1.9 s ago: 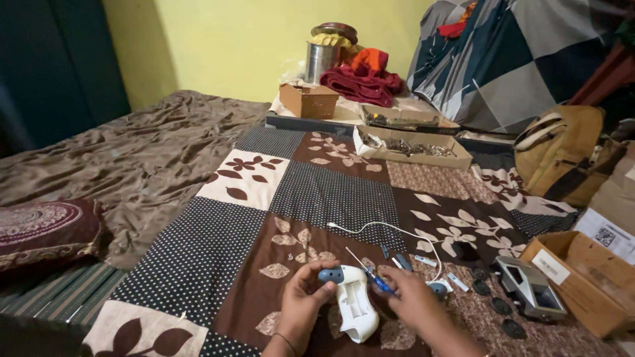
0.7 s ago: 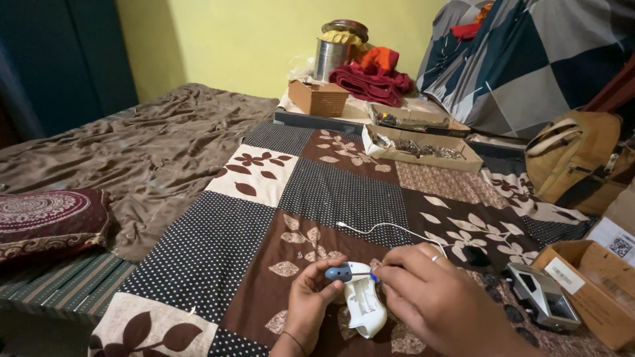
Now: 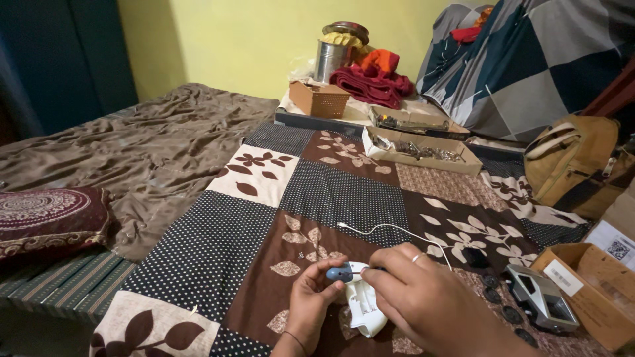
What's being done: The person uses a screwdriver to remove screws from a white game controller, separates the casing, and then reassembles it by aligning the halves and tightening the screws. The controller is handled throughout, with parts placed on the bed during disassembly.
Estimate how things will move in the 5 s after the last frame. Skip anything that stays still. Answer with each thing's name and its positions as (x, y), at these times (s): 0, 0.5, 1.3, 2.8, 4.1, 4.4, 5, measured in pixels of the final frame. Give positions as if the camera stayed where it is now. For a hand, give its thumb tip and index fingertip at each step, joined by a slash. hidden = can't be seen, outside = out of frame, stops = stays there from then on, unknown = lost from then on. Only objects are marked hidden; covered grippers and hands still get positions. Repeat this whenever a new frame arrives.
white game controller with blue grip: (362, 297) (358, 301) (363, 299) (363, 297) (380, 303) stops
blue-handled screwdriver: (364, 273) (360, 271) (354, 268) hidden (351, 270) stops
left hand: (343, 283)/(342, 262) (344, 284)/(344, 259) (341, 282)/(341, 260) (342, 282)/(340, 261) (357, 302)/(338, 278) (356, 301)/(342, 282) (354, 303)/(343, 284)
right hand: (375, 298)/(369, 276) (374, 303)/(357, 277) (391, 291)/(370, 269) (379, 259)/(369, 252) (354, 264)/(353, 254) (351, 264)/(347, 258) (354, 266)/(353, 257)

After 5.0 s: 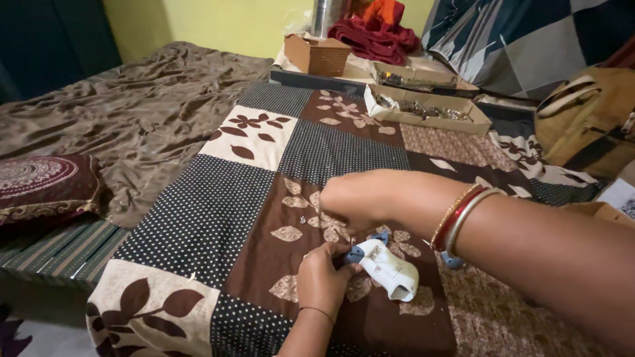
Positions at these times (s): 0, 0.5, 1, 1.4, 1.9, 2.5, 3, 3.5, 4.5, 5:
white game controller with blue grip: (385, 268) (386, 267) (387, 267) (391, 260) (397, 264) (399, 269) (398, 271) (399, 264) (394, 262) (386, 255)
blue-handled screwdriver: (352, 239) (382, 227) (406, 217) (426, 244) (429, 243) (426, 246) (426, 248) (430, 250) (428, 252) (438, 242)
left hand: (357, 269)/(346, 251) (356, 269)/(347, 249) (355, 268)/(352, 241) (372, 265)/(362, 233) (377, 269)/(369, 236) (379, 266)/(373, 239) (381, 271)/(375, 242) (384, 276)/(372, 233) (385, 284)/(381, 246) (365, 256)/(355, 235)
right hand: (358, 232)/(357, 222) (366, 235)/(379, 214) (399, 245)/(409, 236) (393, 273)/(406, 256) (399, 268)/(406, 260) (400, 268)/(408, 263) (401, 270)/(409, 268) (404, 270)/(410, 259) (399, 277)/(406, 257) (406, 276)/(408, 252)

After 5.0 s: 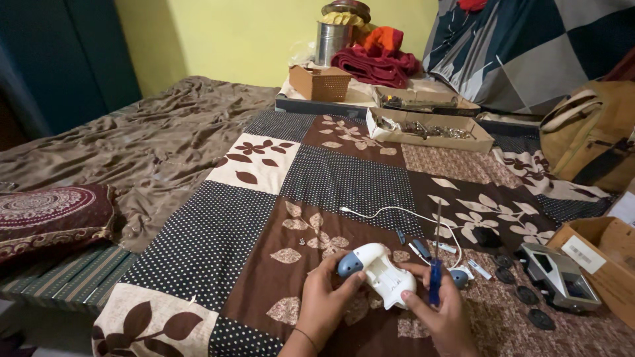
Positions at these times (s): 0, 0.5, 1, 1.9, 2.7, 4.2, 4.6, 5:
white game controller with blue grip: (384, 275) (380, 271) (387, 271) (430, 247) (399, 256) (396, 255) (400, 255) (394, 262)
blue-handled screwdriver: (437, 261) (442, 260) (442, 263) (465, 250) (441, 246) (431, 247) (446, 242) (444, 246)
left hand: (362, 276)/(353, 255) (356, 264)/(356, 269) (362, 268)/(356, 282) (362, 270)/(356, 272) (378, 296)/(366, 261) (385, 291)/(371, 263) (375, 295)/(377, 260) (371, 295)/(361, 252)
right hand: (405, 296)/(408, 272) (415, 285)/(426, 284) (408, 290)/(418, 266) (411, 262)/(424, 253) (392, 271)/(412, 248) (399, 267)/(410, 264) (413, 261)/(416, 253) (414, 262)/(410, 249)

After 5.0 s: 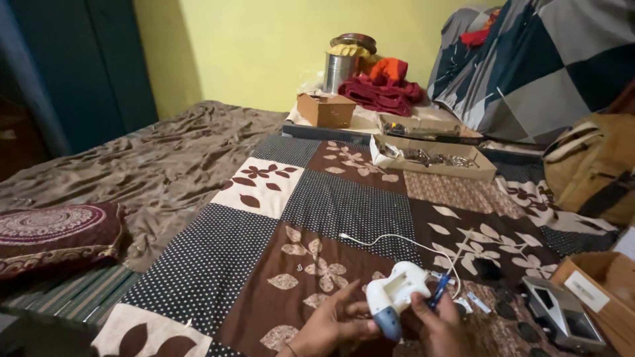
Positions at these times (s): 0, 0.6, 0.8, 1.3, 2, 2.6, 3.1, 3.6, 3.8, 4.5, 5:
white game controller with blue grip: (395, 292) (350, 265) (345, 261) (342, 260) (346, 263) (346, 266) (348, 264) (347, 263) (348, 264) (334, 263) (347, 275)
blue-handled screwdriver: (446, 277) (413, 288) (423, 292) (409, 304) (384, 307) (386, 303) (392, 309) (382, 307) (385, 310) (406, 288) (392, 296)
left hand: (369, 326)/(361, 280) (359, 304)/(334, 264) (355, 295)/(331, 261) (352, 297)/(328, 259) (358, 302)/(332, 260) (356, 304)/(333, 263) (354, 295)/(332, 263) (343, 282)/(328, 278) (346, 284)/(330, 281) (332, 280)/(331, 280) (357, 304)/(355, 284)
right hand: (415, 293)/(413, 278) (418, 297)/(415, 289) (437, 306)/(438, 292) (420, 317)/(420, 299) (392, 322)/(391, 300) (397, 318)/(395, 302) (415, 327)/(403, 307) (415, 326)/(395, 309) (401, 325)/(395, 311) (389, 303)/(397, 296) (371, 310)/(377, 290)

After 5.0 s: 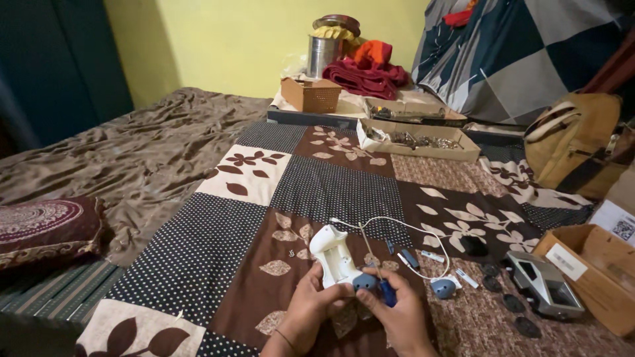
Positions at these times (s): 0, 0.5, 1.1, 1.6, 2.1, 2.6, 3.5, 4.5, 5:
white game controller with blue grip: (336, 260) (332, 267) (324, 266) (328, 268) (361, 280) (343, 270) (350, 284) (364, 293) (350, 285)
blue-handled screwdriver: (381, 278) (380, 280) (379, 284) (378, 282) (433, 294) (408, 290) (418, 302) (442, 297) hidden
left hand: (348, 287)/(345, 268) (355, 292)/(354, 289) (343, 284)/(346, 278) (346, 279)/(353, 271) (371, 304)/(382, 286) (359, 296)/(367, 275) (363, 306)/(367, 284) (361, 320)/(374, 296) (361, 316)/(371, 291)
right hand: (361, 292)/(367, 273) (360, 297)/(364, 273) (366, 291)/(371, 270) (370, 299)/(372, 273) (432, 314)/(421, 290) (397, 308)/(398, 279) (410, 320)/(410, 292) (424, 316)/(412, 293) (416, 311)/(404, 291)

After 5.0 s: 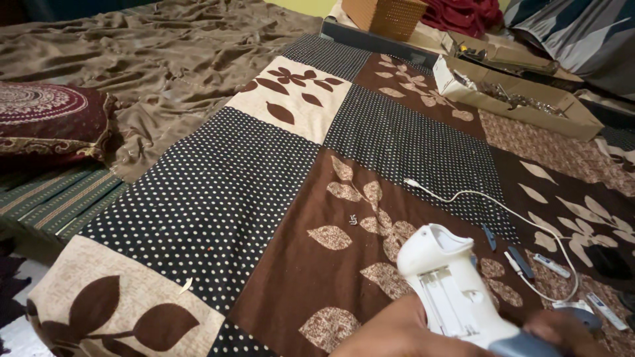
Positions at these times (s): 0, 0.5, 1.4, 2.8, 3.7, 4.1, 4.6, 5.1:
white game controller with blue grip: (451, 295) (414, 271) (414, 273) stops
blue-handled screwdriver: hidden hidden (568, 341) (540, 330) (501, 323) (528, 323) (537, 322) (529, 332)
left hand: (476, 356)/(485, 312) (463, 319)/(457, 288) (464, 321)/(454, 284) (452, 320)/(448, 291) (460, 320)/(454, 296) (456, 324)/(451, 297) (454, 320)/(447, 295) (454, 320)/(455, 293)
right hand: (528, 346)/(504, 308) (540, 347)/(515, 311) (550, 350)/(524, 315) (572, 338)/(540, 308) outside/(518, 334) outside/(538, 332) outside/(563, 325) (529, 351)/(547, 333)

